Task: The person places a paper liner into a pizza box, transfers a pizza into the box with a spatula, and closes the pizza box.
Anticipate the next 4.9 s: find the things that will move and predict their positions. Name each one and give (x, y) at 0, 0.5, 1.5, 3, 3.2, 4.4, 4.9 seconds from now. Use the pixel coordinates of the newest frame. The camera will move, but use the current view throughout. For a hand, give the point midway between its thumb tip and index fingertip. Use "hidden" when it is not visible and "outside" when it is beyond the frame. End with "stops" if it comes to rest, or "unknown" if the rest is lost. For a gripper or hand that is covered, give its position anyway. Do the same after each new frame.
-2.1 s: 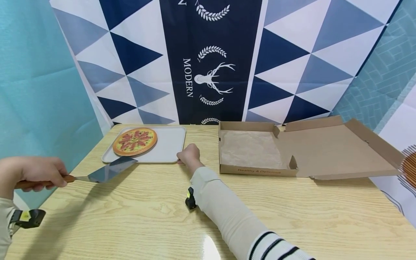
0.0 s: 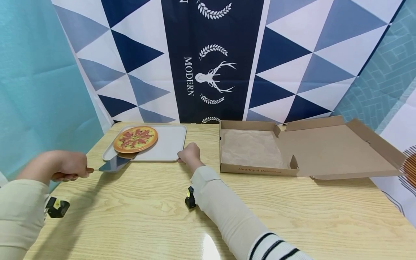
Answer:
metal spatula with wooden handle: (106, 168) (111, 165) (115, 162) (126, 156) (126, 156) hidden (132, 152)
left hand: (91, 177) (97, 178) (104, 172) (121, 166) (122, 166) unknown

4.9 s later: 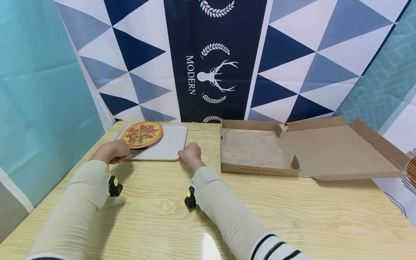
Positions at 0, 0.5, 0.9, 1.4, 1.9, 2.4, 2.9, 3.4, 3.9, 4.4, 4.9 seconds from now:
metal spatula with wooden handle: (133, 151) (136, 150) (134, 152) (134, 153) (133, 156) (136, 157) (140, 155) (142, 156) (144, 159) (146, 161) (150, 160)
round toy pizza: (142, 135) (142, 133) (141, 133) (141, 134) (141, 139) (143, 139) (148, 136) (152, 136) (154, 139) (157, 141) (160, 141)
left hand: (133, 156) (136, 158) (140, 162) (139, 158) (137, 160) (139, 161) (143, 160) (146, 161) (148, 165) (150, 166) (154, 165)
right hand: (189, 154) (189, 155) (189, 155) (189, 155) (189, 154) (189, 155) (191, 156) (189, 158) (191, 159) (193, 159) (200, 160)

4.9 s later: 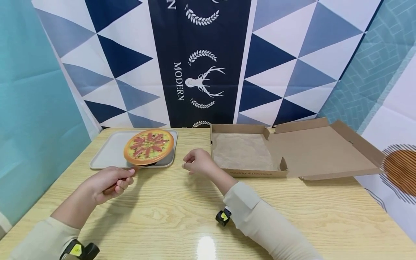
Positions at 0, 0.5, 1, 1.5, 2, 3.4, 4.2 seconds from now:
metal spatula with wooden handle: (138, 167) (143, 167) (147, 170) (153, 169) (158, 170) (175, 172) (184, 172)
round toy pizza: (149, 147) (153, 147) (158, 149) (165, 149) (170, 150) (190, 150) (200, 151)
left hand: (143, 172) (147, 172) (151, 175) (157, 177) (161, 177) (174, 183) (183, 182)
right hand: (190, 164) (201, 164) (211, 164) (222, 163) (234, 163) (274, 159) (288, 160)

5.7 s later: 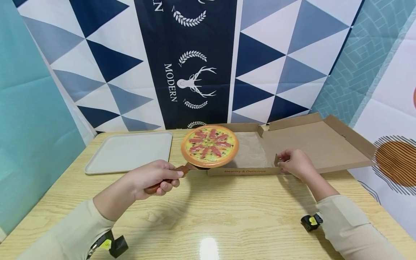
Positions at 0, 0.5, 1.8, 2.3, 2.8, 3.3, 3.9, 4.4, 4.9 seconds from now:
metal spatula with wooden handle: (192, 167) (201, 163) (216, 162) (220, 161) (221, 161) (219, 158) (216, 155) (216, 150) (217, 149)
round toy pizza: (210, 146) (219, 145) (231, 148) (236, 148) (237, 149) (236, 147) stops
left hand: (190, 177) (201, 173) (218, 167) (222, 166) (223, 165) (215, 160) (211, 153) (213, 148) (213, 144)

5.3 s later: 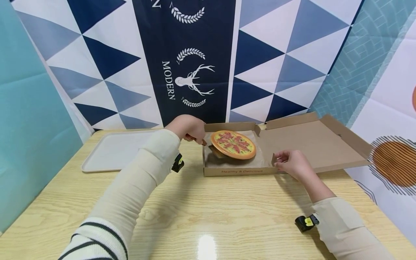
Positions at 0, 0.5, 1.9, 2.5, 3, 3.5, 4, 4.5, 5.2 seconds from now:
metal spatula with wooden handle: (213, 149) (209, 154) (205, 155) (203, 155) (201, 155) (199, 156) (197, 155) (194, 156) (187, 156)
left hand: (204, 142) (199, 143) (193, 144) (191, 142) (190, 143) (189, 141) (188, 141) (183, 141) (173, 142)

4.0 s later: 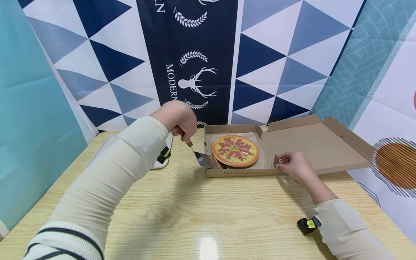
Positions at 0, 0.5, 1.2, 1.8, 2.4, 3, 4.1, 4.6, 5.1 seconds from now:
metal spatula with wooden handle: (200, 156) (196, 156) (190, 157) (184, 158) (183, 161) (180, 165) (177, 168) (172, 166) (166, 166)
left hand: (190, 142) (186, 141) (176, 143) (169, 148) (163, 157) (162, 167) (160, 175) (155, 173) (149, 175)

